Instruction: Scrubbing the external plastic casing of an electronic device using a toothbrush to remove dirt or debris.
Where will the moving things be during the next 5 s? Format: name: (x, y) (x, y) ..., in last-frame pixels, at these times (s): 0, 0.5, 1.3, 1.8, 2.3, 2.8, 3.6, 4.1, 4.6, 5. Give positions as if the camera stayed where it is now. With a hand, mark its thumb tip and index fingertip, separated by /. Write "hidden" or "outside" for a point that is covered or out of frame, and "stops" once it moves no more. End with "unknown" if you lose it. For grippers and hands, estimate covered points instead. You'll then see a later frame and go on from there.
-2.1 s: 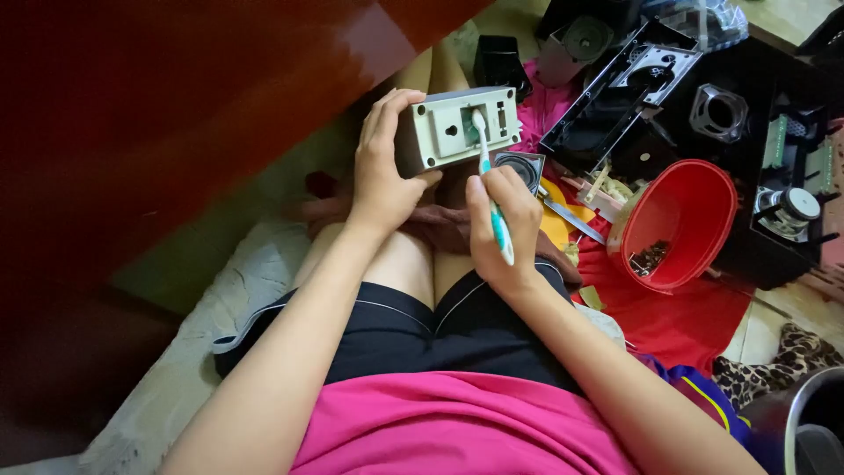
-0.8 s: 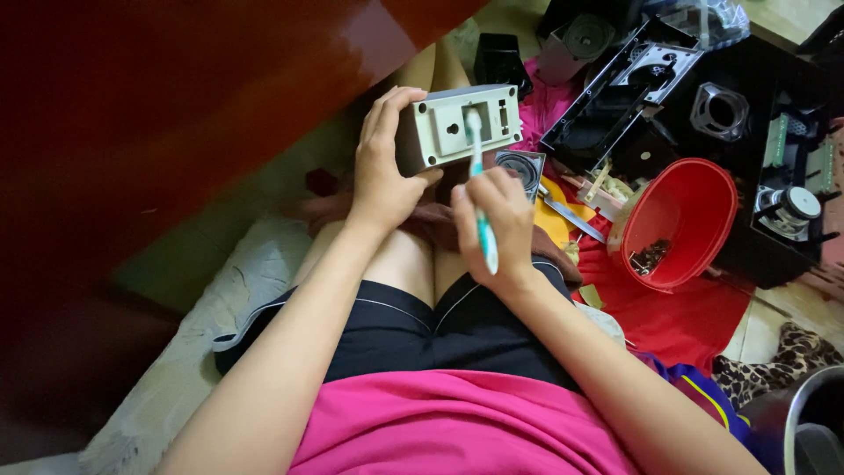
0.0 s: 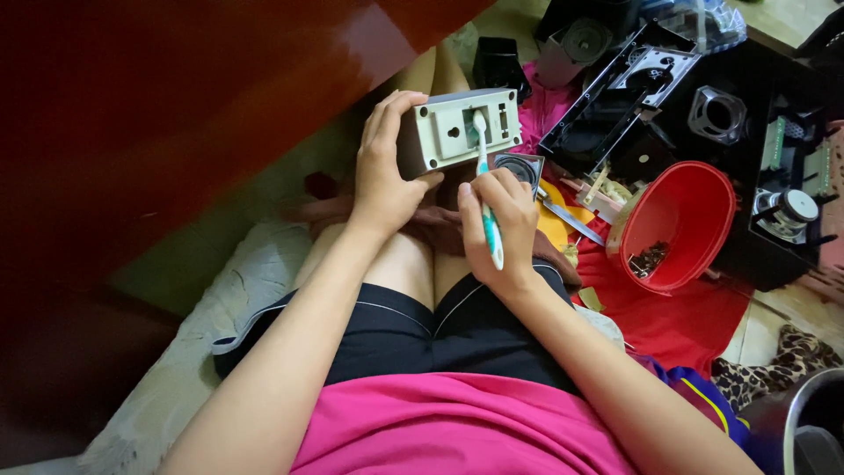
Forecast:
right hand: (463, 185)/(465, 203) (454, 199)/(458, 202) (465, 191)/(468, 194) (455, 202)/(459, 206) (453, 195)/(456, 211) (465, 199)/(468, 199) (456, 203)/(459, 204) (464, 190)/(465, 208) (457, 195)/(459, 212) (467, 197)/(471, 202)

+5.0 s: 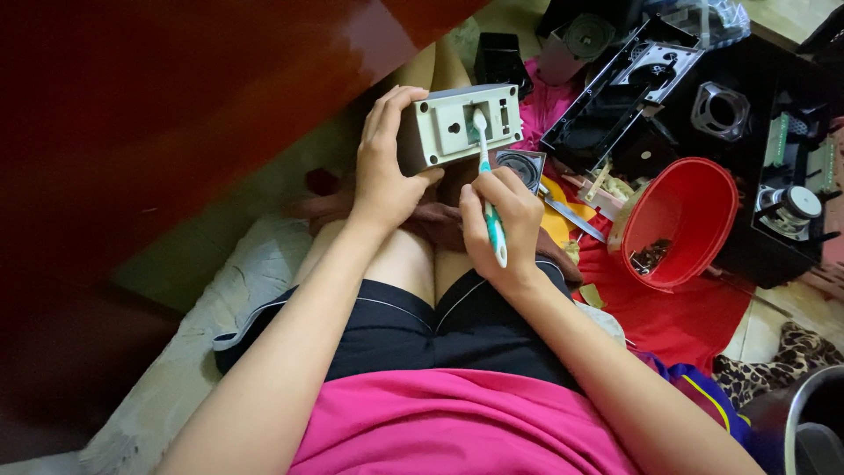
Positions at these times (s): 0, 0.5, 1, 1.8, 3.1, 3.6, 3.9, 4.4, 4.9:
white and teal toothbrush: (488, 185) (485, 189) (488, 195) (492, 189) (489, 188) (495, 187) (498, 186) (520, 205) (510, 202)
left hand: (434, 177)/(425, 98) (434, 174)/(425, 96) (434, 176)/(427, 99) (445, 179)/(427, 97) (432, 177)/(425, 101) (434, 177)/(425, 102) (455, 158)/(422, 100) (463, 176)/(390, 117) (455, 208)/(417, 141)
right hand: (467, 194)/(470, 199) (463, 197)/(463, 202) (464, 207)/(472, 215) (491, 175)/(464, 199) (477, 186)/(462, 198) (484, 181)/(467, 196) (496, 172)/(467, 192) (527, 184)/(484, 209) (501, 192)/(501, 176)

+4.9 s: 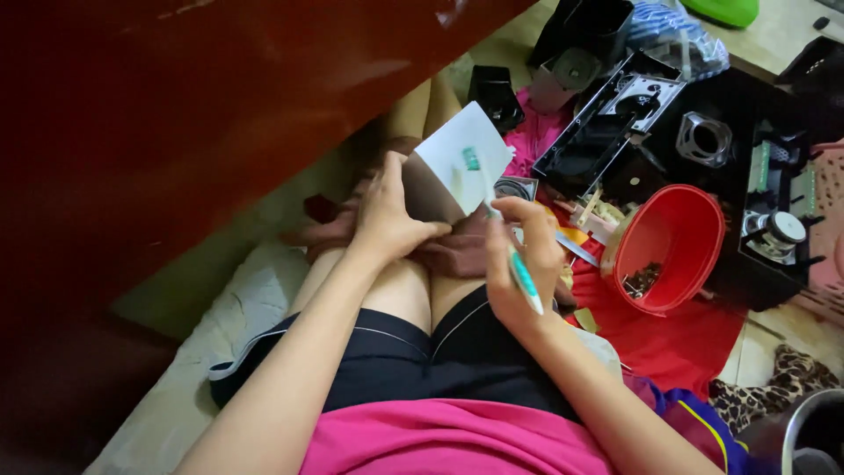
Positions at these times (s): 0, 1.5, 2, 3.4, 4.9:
white and teal toothbrush: (502, 228) (482, 199) (483, 198) (476, 200) (506, 184)
left hand: (450, 233)/(412, 169) (451, 217)/(419, 189) (450, 214)/(419, 188) (448, 212)/(417, 185) (454, 201)/(424, 189)
right hand: (494, 219)/(493, 204) (476, 220)/(475, 198) (478, 221)/(475, 199) (470, 222)/(461, 204) (492, 198)/(494, 177)

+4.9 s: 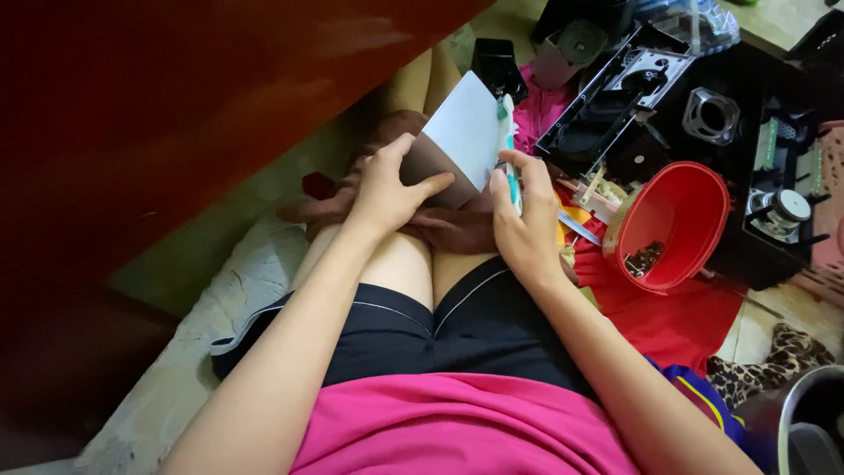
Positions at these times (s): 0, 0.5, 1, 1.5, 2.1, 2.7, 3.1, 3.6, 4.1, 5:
white and teal toothbrush: (510, 158) (470, 152) (489, 157) (492, 161) (498, 165) (500, 166) (477, 173) (482, 170) (479, 168) (487, 138)
left hand: (457, 178)/(426, 164) (458, 177)/(422, 164) (450, 173)/(429, 160) (448, 176)/(428, 158) (450, 173)/(427, 153) (449, 164)/(415, 149) (446, 158)/(420, 162) (447, 157)/(421, 163) (446, 158)/(418, 163) (442, 160)/(414, 165)
right hand: (496, 173)/(498, 151) (469, 180)/(457, 160) (471, 182)/(474, 155) (470, 200)/(478, 166) (499, 199)/(499, 181) (509, 193)/(513, 178) (489, 202)/(490, 186) (495, 197)/(494, 185) (490, 196)/(492, 184) (499, 164)/(492, 140)

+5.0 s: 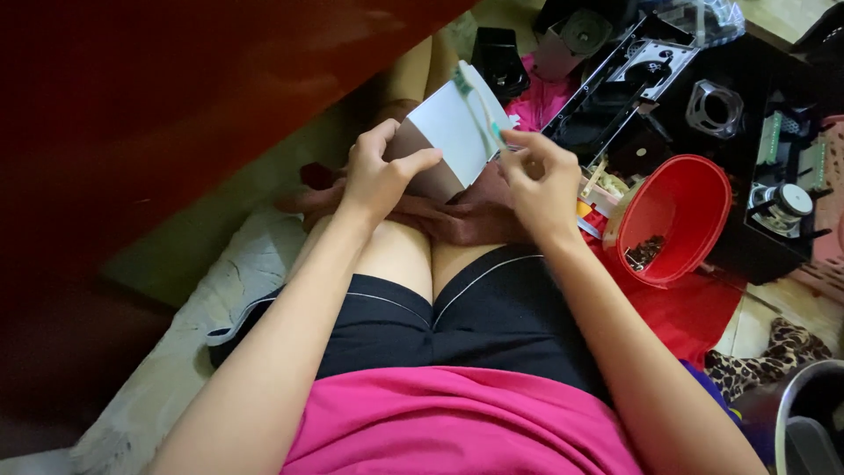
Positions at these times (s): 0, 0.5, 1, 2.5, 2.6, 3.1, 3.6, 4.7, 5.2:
white and teal toothbrush: (492, 127) (487, 164) (486, 164) (498, 122) (488, 122) (500, 116) (479, 157) (486, 120) (478, 145)
left hand: (446, 149)/(417, 154) (432, 162)/(421, 153) (425, 158)/(423, 135) (431, 160)/(429, 143) (431, 161)/(429, 144) (434, 163)/(434, 141) (432, 171)/(433, 151) (445, 176)/(433, 138) (461, 182)/(439, 155)
right hand: (504, 154)/(497, 130) (502, 198)/(495, 175) (500, 196)/(493, 174) (504, 147)/(498, 135) (498, 148)/(490, 138) (509, 135)/(503, 143) (492, 184)/(485, 174) (499, 146)/(492, 140) (498, 169)/(484, 165)

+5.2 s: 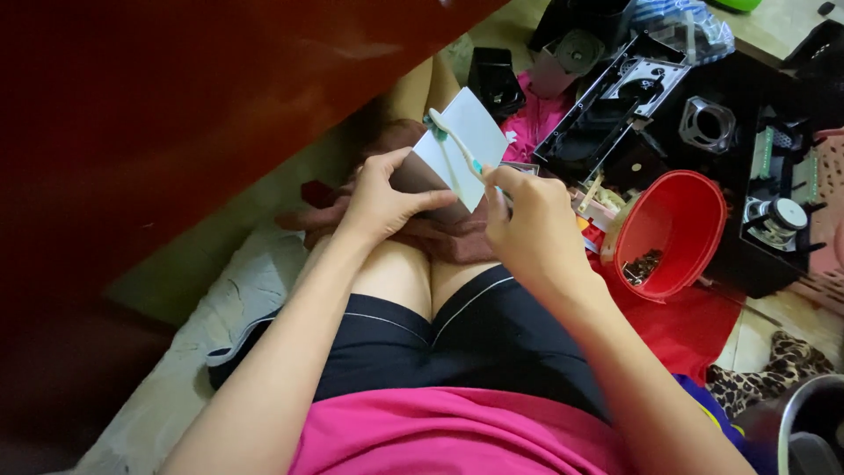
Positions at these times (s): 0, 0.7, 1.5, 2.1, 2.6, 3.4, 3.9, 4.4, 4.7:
gray plastic speaker casing: (452, 153) (449, 152) (447, 152) (447, 151) (445, 150) (439, 136) (464, 142) (464, 135) (478, 136)
white and teal toothbrush: (473, 164) (481, 144) (486, 133) (468, 168) (475, 160) (527, 157) (539, 155) (530, 152) (543, 152)
left hand: (458, 198)/(436, 172) (457, 201)/(433, 174) (454, 201)/(430, 173) (453, 202)/(431, 179) (454, 203)/(432, 176) (459, 203)/(429, 189) (479, 226)/(465, 169) (514, 179)/(419, 133) (478, 190)/(450, 98)
right hand: (492, 186)/(479, 182) (494, 168)/(486, 160) (499, 148)/(492, 153) (484, 195)/(477, 196) (487, 180)/(485, 189) (517, 199)/(504, 175) (536, 197)/(548, 160) (534, 198)/(543, 174) (535, 200)/(548, 176)

